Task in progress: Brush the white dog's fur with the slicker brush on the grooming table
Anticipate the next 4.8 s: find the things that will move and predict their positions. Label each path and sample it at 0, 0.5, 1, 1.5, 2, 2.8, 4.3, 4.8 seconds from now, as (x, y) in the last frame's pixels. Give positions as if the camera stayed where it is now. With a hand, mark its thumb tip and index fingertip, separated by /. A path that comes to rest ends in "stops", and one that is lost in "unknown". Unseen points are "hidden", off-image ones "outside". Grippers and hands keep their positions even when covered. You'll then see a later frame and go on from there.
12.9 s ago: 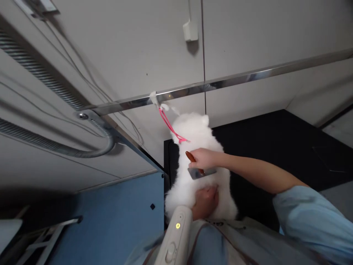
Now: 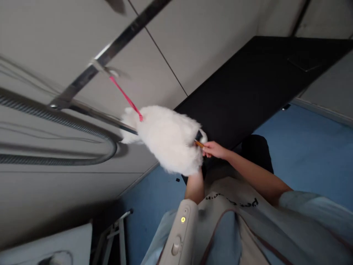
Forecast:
slicker brush with wooden handle: (199, 143) (204, 165) (186, 154) (193, 156) (201, 175) (199, 173) (237, 88) (247, 104)
fluffy white dog: hidden hidden (177, 123) (181, 128) (202, 117) (226, 105) hidden (223, 102)
pink grooming leash: (127, 98) (127, 98) (127, 98) (127, 98) (127, 98) (127, 98) (127, 98) (201, 61)
right hand: (201, 149)/(204, 154) (205, 166)/(209, 170) (196, 162)/(197, 163) (198, 166)/(199, 165) (202, 172)/(208, 177) (199, 162)/(204, 165) (229, 97)/(231, 104) (221, 102)/(222, 119)

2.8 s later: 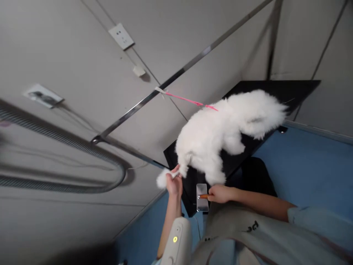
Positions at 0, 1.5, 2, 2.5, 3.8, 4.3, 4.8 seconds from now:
slicker brush with wooden handle: (203, 197) (227, 118) (229, 131) (289, 127) (194, 177) (204, 161) (199, 168)
fluffy white dog: (221, 131) hidden (217, 129) (222, 134) (205, 158) (209, 164) (213, 171)
pink grooming leash: (191, 102) (191, 102) (196, 107) (190, 114) stops
right hand: (202, 185)/(208, 189) (221, 125)/(225, 130) (209, 131)/(214, 143) (284, 130)/(291, 132) (205, 167)/(205, 167) (208, 160)/(212, 160) (207, 164)/(207, 162)

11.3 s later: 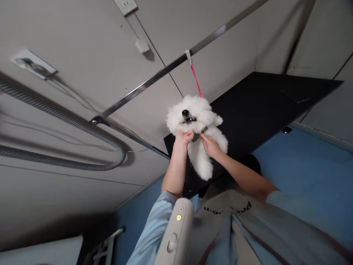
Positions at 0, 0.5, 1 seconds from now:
slicker brush with wooden handle: (198, 136) (202, 145) (195, 149)
fluffy white dog: (200, 131) (194, 121) (195, 133)
left hand: (185, 129)/(182, 130) (182, 120)/(177, 121) (175, 137)/(170, 141)
right hand: (207, 150)/(203, 140) (204, 150)/(200, 145) (200, 149)/(201, 151)

